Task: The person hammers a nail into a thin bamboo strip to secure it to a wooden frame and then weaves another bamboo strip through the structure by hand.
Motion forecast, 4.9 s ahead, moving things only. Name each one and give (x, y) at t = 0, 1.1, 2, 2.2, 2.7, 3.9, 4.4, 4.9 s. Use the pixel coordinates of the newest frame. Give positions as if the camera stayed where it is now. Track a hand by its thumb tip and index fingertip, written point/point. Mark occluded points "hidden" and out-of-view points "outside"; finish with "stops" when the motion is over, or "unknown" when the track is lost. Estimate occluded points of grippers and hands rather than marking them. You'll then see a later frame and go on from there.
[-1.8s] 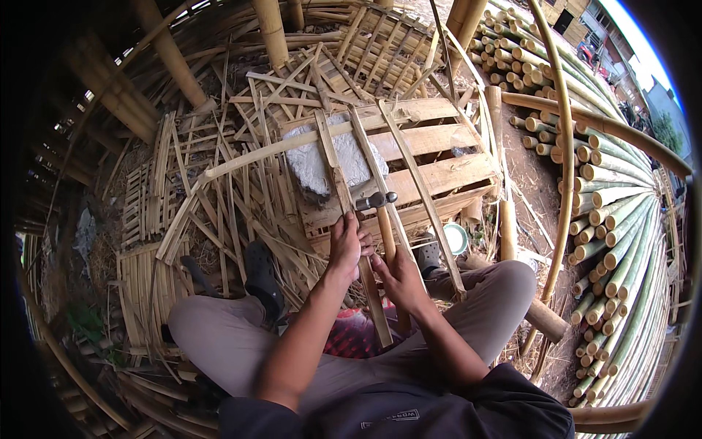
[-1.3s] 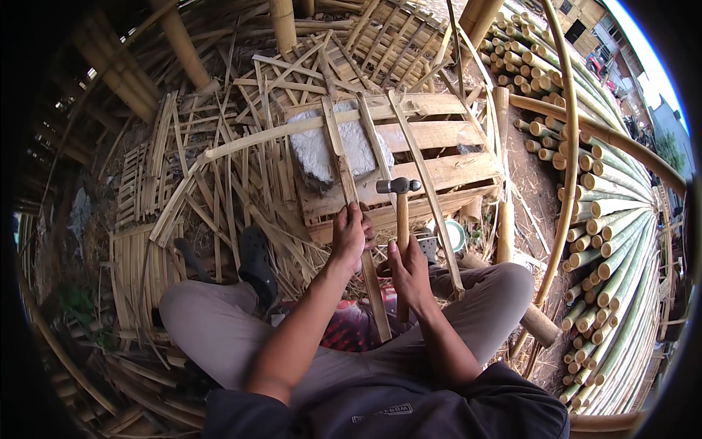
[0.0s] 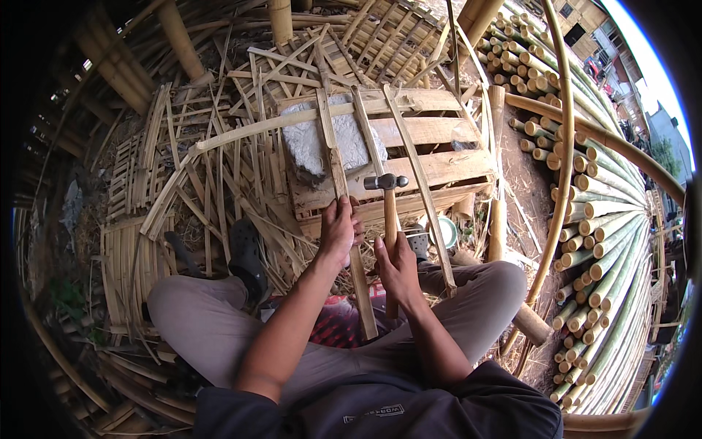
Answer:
wooden-handled hammer: (391, 209) (387, 210) (397, 152) (385, 111) (347, 95) (351, 99) (356, 84) (358, 87)
right hand: (375, 241)/(386, 247) (372, 243)/(385, 248) (405, 193)/(412, 201) (400, 144)/(407, 145) (367, 115)/(373, 109) (368, 123)/(375, 117) (371, 112)/(375, 105) (373, 114)/(381, 111)

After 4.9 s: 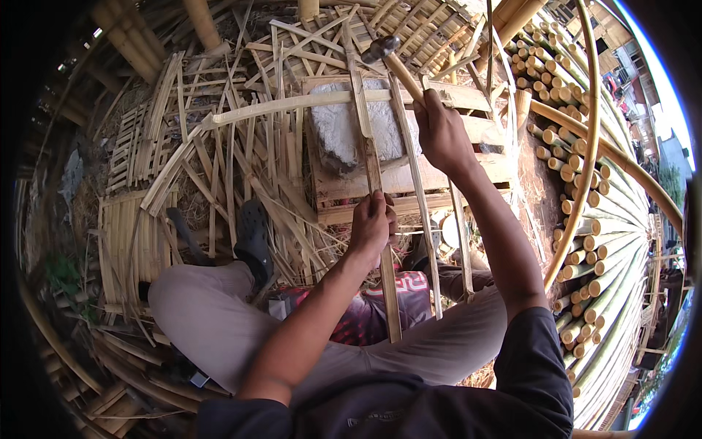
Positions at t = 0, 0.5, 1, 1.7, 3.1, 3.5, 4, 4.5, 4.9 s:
wooden-handled hammer: (403, 75) (399, 78) (411, 79) (400, 76) (399, 92) (400, 81) (406, 68) (418, 59) (452, 25)
right hand: (416, 106)/(425, 104) (415, 105)/(422, 107) (414, 110)/(421, 113) (409, 111)/(417, 107) (413, 114)/(422, 114) (408, 111)/(417, 111) (414, 100)/(422, 103) (427, 89)/(438, 102) (460, 54)/(462, 73)

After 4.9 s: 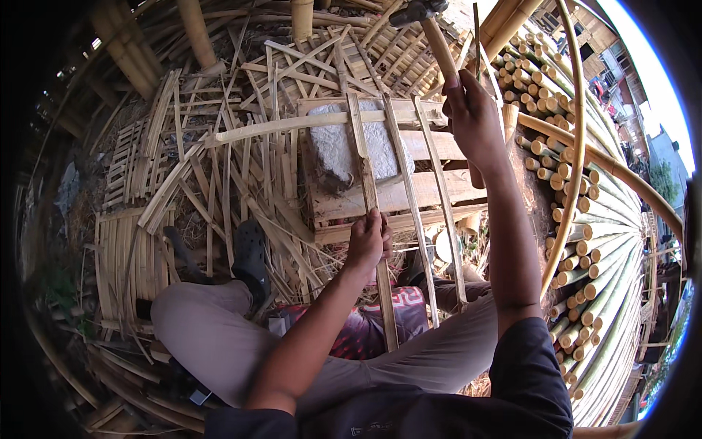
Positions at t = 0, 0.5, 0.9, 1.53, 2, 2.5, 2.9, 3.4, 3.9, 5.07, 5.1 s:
wooden-handled hammer: (440, 49) (385, 85) (379, 118) (382, 99) (406, 116) (499, 178) (468, 185) (462, 186) (480, 184) (557, 214) (557, 214)
left hand: (376, 208)/(385, 222) (375, 209)/(383, 223) (377, 207)/(385, 222) (378, 207)/(387, 222) (379, 207)/(388, 220) (373, 206)/(382, 218) (370, 205)/(383, 213) (370, 206)/(382, 214) (367, 203)/(386, 212) (396, 242)/(426, 261) (397, 242)/(426, 262)
right hand: (448, 77)/(450, 95) (399, 109)/(406, 114) (394, 128)/(402, 133) (397, 114)/(406, 119) (417, 135)/(423, 143) (473, 203)/(496, 209) (445, 229)/(473, 214) (447, 227)/(469, 213) (461, 212)/(481, 215) (568, 208)/(557, 217) (568, 208)/(557, 217)

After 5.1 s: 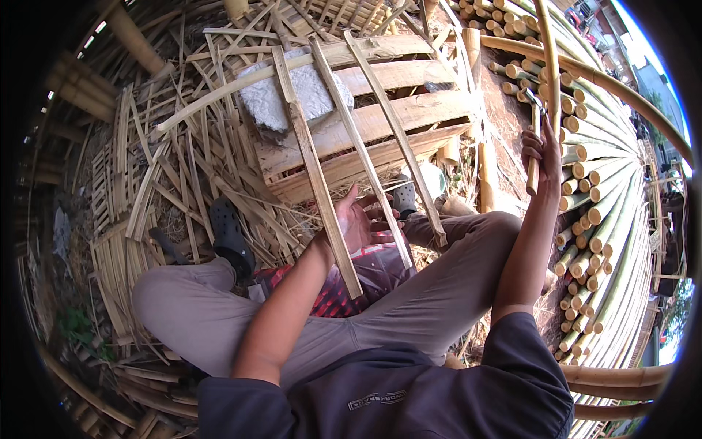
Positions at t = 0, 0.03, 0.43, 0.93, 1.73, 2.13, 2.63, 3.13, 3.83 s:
wooden-handled hammer: (535, 126) (535, 126) (529, 121) (524, 116) (525, 115) (521, 114) (373, 47) (344, 38) (346, 52)
left hand: (353, 182)/(391, 197) (353, 182)/(392, 197) (318, 189)/(381, 186) (304, 189)/(376, 183) (307, 188)/(374, 183) (299, 189)/(371, 179) (300, 185)/(366, 178) (310, 179)/(368, 174) (319, 178)/(373, 177)
right hand: (546, 118)/(535, 129) (546, 118)/(535, 129) (537, 115)/(529, 128) (532, 111)/(522, 123) (531, 111)/(523, 122) (525, 110)/(518, 122) (385, 63)/(394, 74) (355, 46)/(363, 52) (357, 70)/(367, 74)

